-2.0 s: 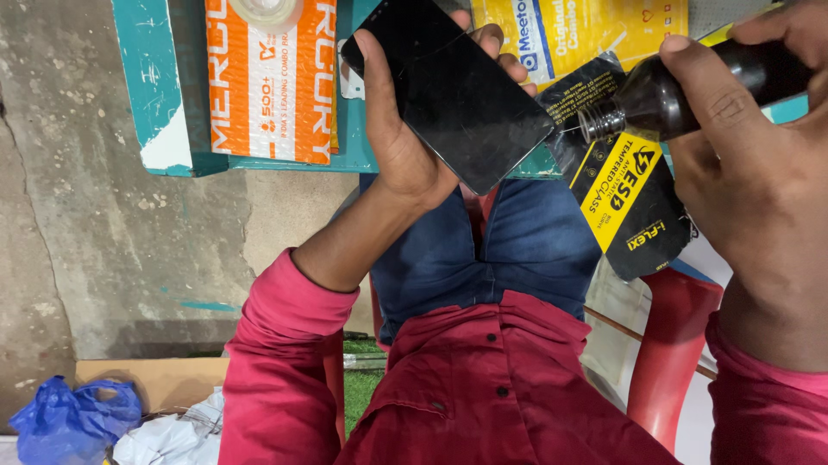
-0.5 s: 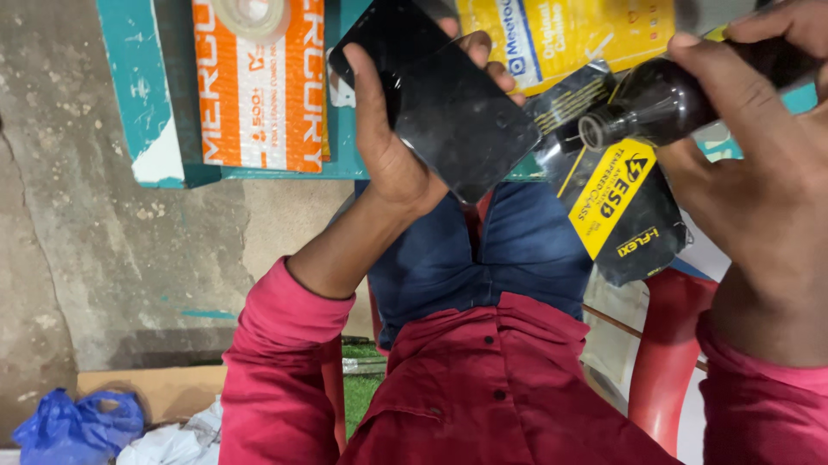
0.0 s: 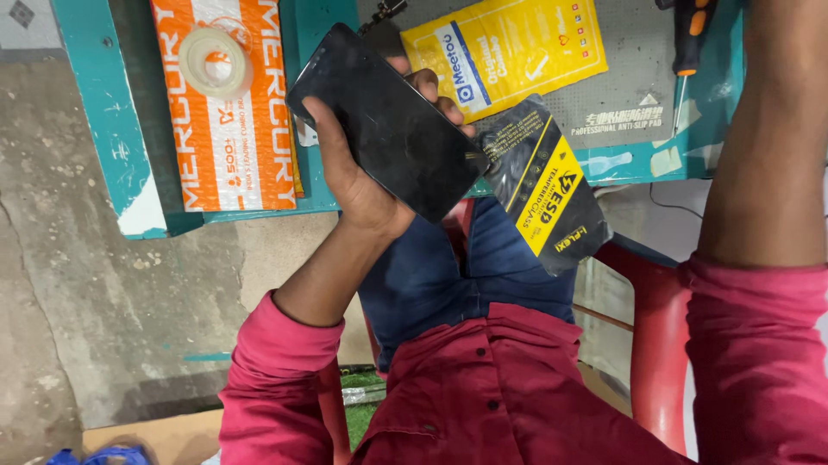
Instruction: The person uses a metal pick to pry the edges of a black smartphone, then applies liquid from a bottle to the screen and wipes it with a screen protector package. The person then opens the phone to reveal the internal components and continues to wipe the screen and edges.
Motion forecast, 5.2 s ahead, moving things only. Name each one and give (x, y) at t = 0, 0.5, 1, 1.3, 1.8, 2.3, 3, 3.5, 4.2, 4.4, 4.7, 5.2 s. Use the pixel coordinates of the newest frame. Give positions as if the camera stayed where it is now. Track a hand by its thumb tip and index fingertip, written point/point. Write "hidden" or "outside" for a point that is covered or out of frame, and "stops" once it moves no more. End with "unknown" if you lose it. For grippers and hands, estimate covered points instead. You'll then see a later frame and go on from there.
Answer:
black smartphone body: (386, 123) (378, 123) (392, 138) (401, 146) (399, 151) (405, 152) (408, 152) (405, 153) (403, 147) (396, 142) (417, 138) (507, 230)
black and yellow tempered glass package: (543, 187) (527, 187) (534, 226) (537, 237) (522, 242) (521, 243) (499, 263) (468, 277) (447, 281) (444, 278) (521, 263) (633, 242)
left hand: (301, 109)/(399, 78) (294, 108)/(401, 75) (306, 109)/(414, 86) (319, 106)/(417, 97) (319, 111)/(420, 114) (333, 111)/(426, 108) (331, 111)/(424, 110) (327, 115)/(420, 106) (321, 121)/(421, 113) (324, 132)/(424, 117) (463, 234)/(443, 89) (426, 239)/(499, 252)
right hand: (715, 23)/outside (642, 75)/(677, 7) (500, 199)/(494, 168) (498, 202)/(499, 181) (488, 206)/(492, 191) (486, 210)/(492, 203) (465, 219)/(470, 210) (446, 231)/(450, 228) (435, 229)/(443, 237) (437, 223)/(439, 222) (501, 211)/(502, 194) (588, 218)/(577, 188)

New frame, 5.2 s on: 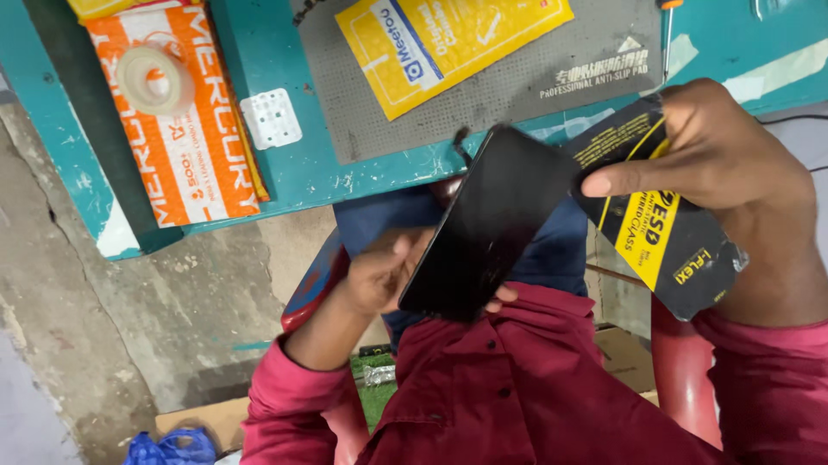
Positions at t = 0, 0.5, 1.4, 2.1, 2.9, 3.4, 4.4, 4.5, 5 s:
black smartphone body: (489, 222) (473, 231) (435, 201) (437, 205) (387, 172) (376, 153) (358, 158) (355, 160) (319, 145)
black and yellow tempered glass package: (653, 213) (620, 212) (573, 231) (578, 241) (567, 188) (562, 199) (484, 261) (488, 260) (488, 224)
left hand: (399, 243)/(484, 245) (412, 217)/(500, 232) (374, 206)/(473, 208) (379, 204)/(446, 196) (278, 118)/(391, 99) (266, 102)/(367, 80) (255, 123)/(339, 102) (255, 125)/(339, 102) (201, 127)/(290, 77)
right hand: (596, 190)/(584, 154) (550, 201)/(615, 163) (496, 219)/(555, 176) (503, 242)/(551, 204) (483, 210)/(512, 191) (479, 222)/(496, 204) (443, 227)/(444, 201) (446, 228)/(445, 204) (457, 191)/(457, 145)

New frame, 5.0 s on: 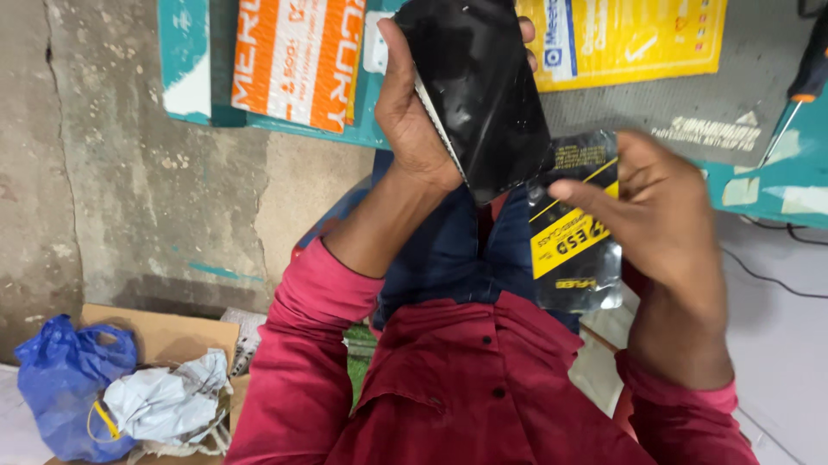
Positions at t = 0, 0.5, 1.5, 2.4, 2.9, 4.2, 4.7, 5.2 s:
black smartphone body: (476, 93) (481, 31) (507, 22) (560, 24) (662, 74) (607, 56) (589, 57) (580, 61)
phone screen panel: hidden (499, 10) outside (704, 52) (816, 71) (643, 84) (697, 111) (686, 116)
black and yellow tempered glass package: (573, 230) (603, 70) (618, 85) hidden hidden (719, 1) outside (690, 3)
left hand: (373, 24)/(492, 17) outside (418, 22)/outside (559, 124)/outside (680, 206)/outside (564, 159)/outside (545, 164)/outside (536, 151)/outside
right hand: (559, 190)/(571, 150) (521, 136)/outside (559, 115)/outside (600, 148)/(707, 31) (655, 162)/(725, 40) (573, 142)/(716, 33) (589, 156)/(717, 44) (579, 155)/(700, 45)

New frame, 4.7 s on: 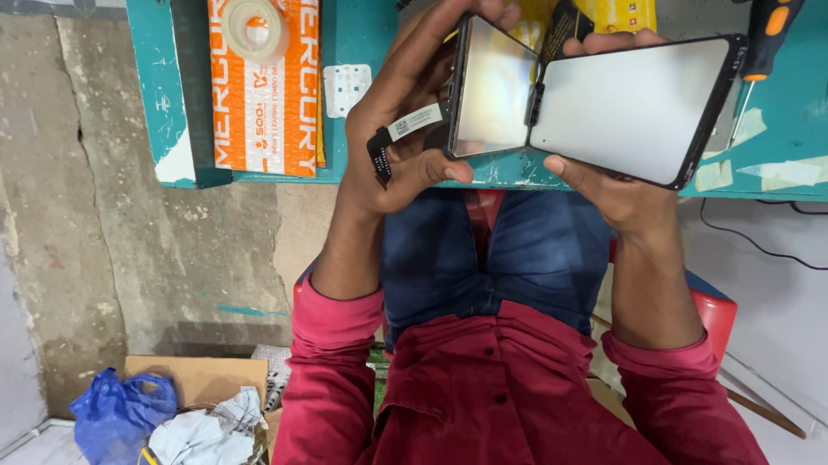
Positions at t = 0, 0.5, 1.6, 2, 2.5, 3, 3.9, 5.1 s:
black smartphone body: (494, 88) (488, 93) (473, 99) (455, 96) (394, 73) (427, 119) (430, 159) (452, 164)
black and yellow tempered glass package: (564, 28) (569, 31) (598, 94) (590, 126) (577, 181) (669, 115) (507, 147) (553, 153)
left hand: (473, 186)/(450, 18) (457, 177)/(441, 12) (430, 178)/(420, 6) (403, 166)/outside (259, 73)/outside (340, 72)/(449, 9) (387, 157)/(493, 99) (396, 177)/(507, 101)
right hand: (545, 164)/(638, 46) (535, 164)/(622, 50) (585, 88)/outside (560, 101)/(583, 16) (589, 121)/(596, 98) (726, 88)/(741, 84) (535, 156)/(514, 155) (574, 166)/(559, 158)

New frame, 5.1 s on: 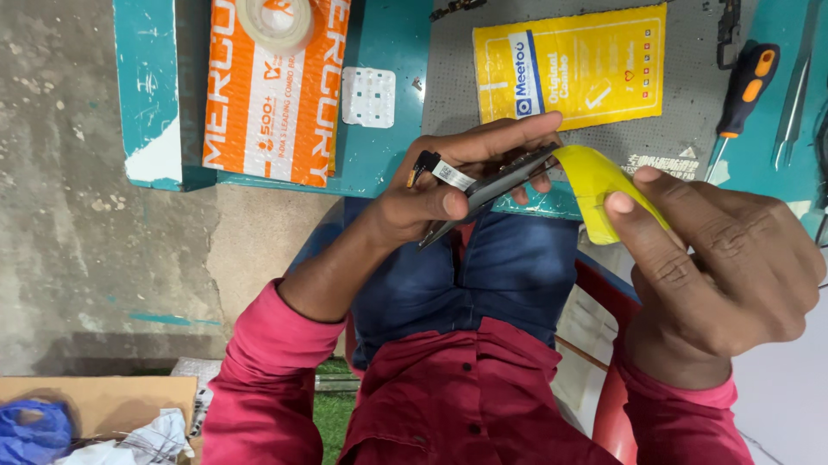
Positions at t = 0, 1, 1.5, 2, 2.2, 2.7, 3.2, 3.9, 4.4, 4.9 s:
black smartphone body: (492, 190) (492, 201) (482, 187) (461, 154) (452, 147) (448, 143) (450, 150) (457, 152) (457, 152) (458, 139)
black and yellow tempered glass package: (603, 191) (600, 202) (642, 174) (588, 174) (560, 210) (558, 254) (545, 282) (524, 291) (508, 299) (462, 324)
left hand: (450, 204)/(539, 128) (473, 224)/(540, 145) (473, 160)/(532, 133) (403, 64)/(495, 69) (382, 55)/(474, 47) (372, 60)/(465, 76) (378, 69)/(464, 85) (386, 67)/(468, 85) (376, 72)/(461, 88) (370, 73)/(447, 67)
right hand: (620, 206)/(613, 198) (640, 215)/(605, 190) (615, 131)/(583, 119) (550, 126)/(546, 101) (528, 169)/(524, 147) (518, 218)/(512, 199) (511, 238)/(506, 215) (489, 237)/(486, 217) (477, 244)/(473, 204) (435, 273)/(434, 253)

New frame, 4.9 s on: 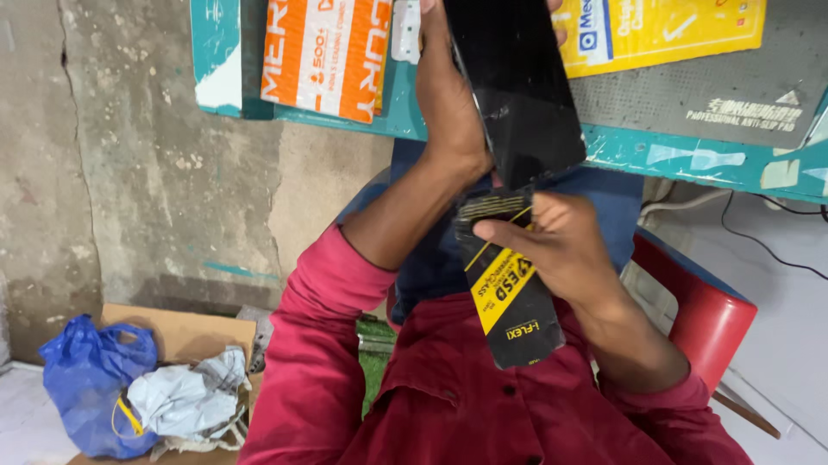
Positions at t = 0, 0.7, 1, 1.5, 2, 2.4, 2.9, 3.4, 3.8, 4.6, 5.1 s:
black smartphone body: (517, 84) (512, 53) (513, 49) (513, 63) (518, 69) (582, 71) (639, 75) (694, 82) (660, 52) (527, 12) (563, 46)
phone screen panel: hidden hidden (522, 50) (576, 54) (597, 62) (598, 65) (633, 76) (652, 79) (681, 53) (685, 16) (668, 7)
black and yellow tempered glass package: (507, 282) (771, 44) stops
left hand: (431, 11)/(512, 4) outside outside outside outside outside outside outside outside outside outside
right hand: (483, 227)/(483, 208) (702, 97)/outside (513, 177)/(590, 75) (612, 164)/(618, 83) (646, 153)/(618, 92) (630, 161)/(622, 93) (624, 169)/(623, 71) (652, 172)/(633, 76) (670, 172)/(667, 71) (728, 96)/(695, 62) (679, 69)/outside

